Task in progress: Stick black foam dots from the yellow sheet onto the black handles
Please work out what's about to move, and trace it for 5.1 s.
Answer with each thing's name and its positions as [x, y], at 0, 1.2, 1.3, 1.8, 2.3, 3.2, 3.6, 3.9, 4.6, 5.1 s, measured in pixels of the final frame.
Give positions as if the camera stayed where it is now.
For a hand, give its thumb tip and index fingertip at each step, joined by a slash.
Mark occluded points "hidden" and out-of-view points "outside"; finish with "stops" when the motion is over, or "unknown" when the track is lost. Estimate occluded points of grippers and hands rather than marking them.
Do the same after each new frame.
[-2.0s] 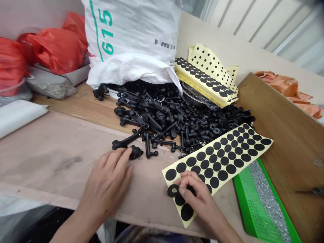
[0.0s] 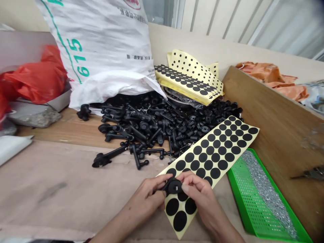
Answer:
black plastic crank handle: [166, 187] [164, 187] [164, 187] [163, 196] hidden hidden hidden hidden hidden hidden
black plastic crank handle: [136, 157] [136, 157] [136, 157] [136, 157] [136, 157] [136, 157] [136, 157] [136, 157] [135, 153] [124, 160]
black foam dot: [175, 187] [171, 187] [171, 187] [170, 193] hidden hidden hidden hidden hidden hidden
black foam dot: [172, 207] [172, 207] [172, 207] [172, 207] [172, 207] [172, 207] [172, 207] [171, 210] [171, 221] [176, 220]
left hand: [170, 194]/[177, 179] [171, 185]/[171, 180] [172, 185]/[171, 180] [174, 199]/[174, 186] unknown
right hand: [182, 186]/[185, 192] [190, 179]/[182, 180] [190, 179]/[183, 178] [176, 198]/[166, 184] [183, 209]/[178, 203] [184, 208]/[175, 205] [183, 203]/[176, 205] [180, 207]/[177, 218] [178, 217]/[181, 225] [182, 216]/[185, 222]

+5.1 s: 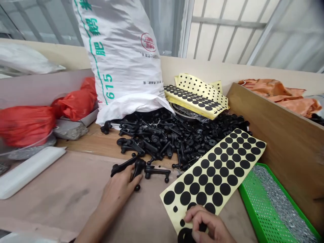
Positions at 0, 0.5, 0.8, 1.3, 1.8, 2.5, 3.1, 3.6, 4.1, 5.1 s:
black plastic crank handle: [137, 171] [165, 196] [182, 206] [183, 209] [181, 210] [182, 212] [182, 211] [181, 212] [182, 211] [183, 215]
black foam dot: [186, 236] [205, 208] [204, 206] [199, 208] [196, 209] [195, 209] [194, 209] [194, 210] [194, 209] [191, 213]
left hand: [136, 175]/[135, 170] [165, 198]/[163, 199] [184, 213]/[181, 214] [182, 217]/[191, 205] [181, 217]/[191, 201] [182, 220]/[193, 202] [187, 215]/[191, 202] [183, 220]/[192, 202] [187, 213]/[193, 203] [195, 214]/[191, 211]
right hand: [192, 233]/[196, 240] [210, 208]/[211, 214] [209, 205]/[203, 202] [206, 209]/[209, 215] [202, 208]/[207, 216] [201, 208]/[206, 216] [200, 208]/[204, 216] [201, 208]/[205, 216] [200, 209]/[203, 216] [204, 211]/[199, 215]

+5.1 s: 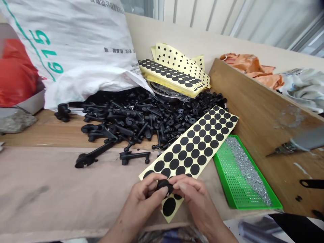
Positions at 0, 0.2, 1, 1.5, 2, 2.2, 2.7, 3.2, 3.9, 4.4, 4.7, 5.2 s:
black plastic crank handle: [159, 190] [160, 194] [156, 210] [126, 229] [153, 209] [154, 210] [157, 211] [153, 217] [157, 210] [155, 204] [155, 200] [156, 200]
black foam dot: [165, 187] [165, 191] [163, 192] [138, 205] [153, 192] [154, 194] [158, 198] [153, 199] [153, 198] [156, 198] [157, 195] [157, 196]
left hand: [170, 187]/[168, 184] [170, 189]/[169, 186] [168, 196]/[167, 184] [133, 204]/[142, 192] [154, 200]/[150, 185] [157, 201]/[152, 188] [161, 207]/[160, 192] [158, 203]/[159, 195] [156, 204]/[156, 190] [158, 204]/[161, 192] [159, 202]/[162, 190] [160, 201]/[163, 189]
right hand: [179, 183]/[174, 187] [176, 184]/[170, 178] [168, 195]/[161, 190] [164, 206]/[162, 213] [169, 205]/[156, 197] [170, 205]/[159, 193] [172, 198]/[161, 197] [168, 198]/[160, 203] [171, 213]/[159, 193] [174, 208]/[163, 200] [173, 208]/[164, 195] [174, 211]/[162, 193]

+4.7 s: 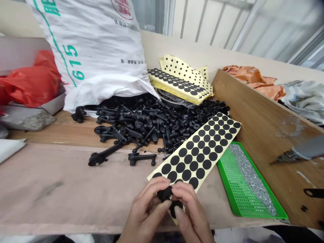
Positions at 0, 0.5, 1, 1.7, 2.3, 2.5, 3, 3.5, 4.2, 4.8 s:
black plastic crank handle: [164, 198] [165, 199] [166, 199] [168, 198] [173, 197] [175, 198] [176, 196] [177, 199] [176, 197] [178, 211]
black foam dot: [165, 194] [166, 195] [167, 195] [170, 195] [175, 194] [177, 196] [177, 194] [179, 197] [180, 192] [182, 200]
left hand: [166, 201]/[170, 189] [167, 200]/[171, 188] [168, 202]/[171, 189] [170, 200]/[175, 189] [173, 201]/[178, 188] [175, 204]/[181, 189] [176, 199]/[182, 186] [178, 204]/[185, 189] [177, 196]/[186, 185] [184, 207]/[189, 203]
right hand: [180, 207]/[172, 193] [181, 210]/[171, 191] [184, 211]/[172, 193] [185, 201]/[177, 196] [193, 201]/[184, 196] [189, 196]/[182, 197] [193, 200]/[184, 188] [191, 192]/[188, 200] [191, 193]/[191, 203] [193, 202]/[196, 206]

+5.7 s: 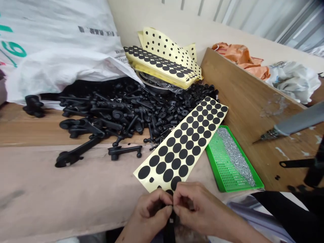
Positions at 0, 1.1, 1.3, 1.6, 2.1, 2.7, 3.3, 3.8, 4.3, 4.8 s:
black plastic crank handle: [170, 219] [147, 237] [134, 240] hidden hidden hidden hidden hidden hidden hidden
black plastic crank handle: [124, 151] [124, 151] [124, 151] [124, 151] [124, 151] [124, 151] [124, 151] [124, 151] [118, 153] [106, 159]
black foam dot: [171, 211] [146, 235] [132, 236] hidden hidden hidden hidden hidden hidden hidden
black foam dot: [167, 197] [167, 197] [167, 197] [167, 197] [167, 197] [167, 197] [167, 197] [165, 207] [168, 200] [171, 195]
right hand: [180, 208]/[179, 214] [156, 224]/[155, 233] [147, 224]/[144, 234] [145, 218]/[135, 212] [176, 196]/[169, 195] [174, 198]/[167, 201] [173, 194]/[171, 204] [172, 207]/[173, 215] [173, 206]/[181, 207] [178, 193]/[183, 195]

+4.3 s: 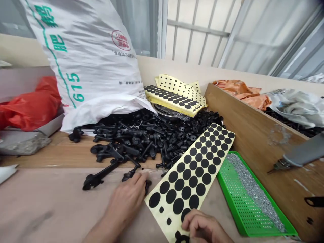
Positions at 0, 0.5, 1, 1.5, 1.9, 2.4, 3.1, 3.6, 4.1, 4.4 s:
black plastic crank handle: [135, 178] [123, 184] [163, 200] [170, 207] [169, 209] [170, 209] [168, 208] [170, 210] outside [160, 239]
black foam dot: [182, 238] [185, 233] [180, 206] [180, 201] [180, 203] [179, 204] [175, 205] [173, 206] [157, 226] [166, 213]
left hand: [139, 183]/[146, 177] [121, 190]/[122, 174] [167, 204]/[170, 190] [174, 210]/[178, 189] [174, 212]/[179, 190] [178, 208]/[181, 192] [177, 202]/[176, 198] [176, 202]/[176, 199] [155, 226]/[159, 211] [162, 215]/[168, 204]
right hand: outside [193, 228]/[198, 232] [189, 202]/[193, 207] [189, 200]/[193, 204] [187, 203]/[191, 205] [186, 202]/[190, 206] [184, 204]/[185, 212] [183, 199]/[175, 191] [164, 241]/[157, 212] [181, 218]/[177, 204]

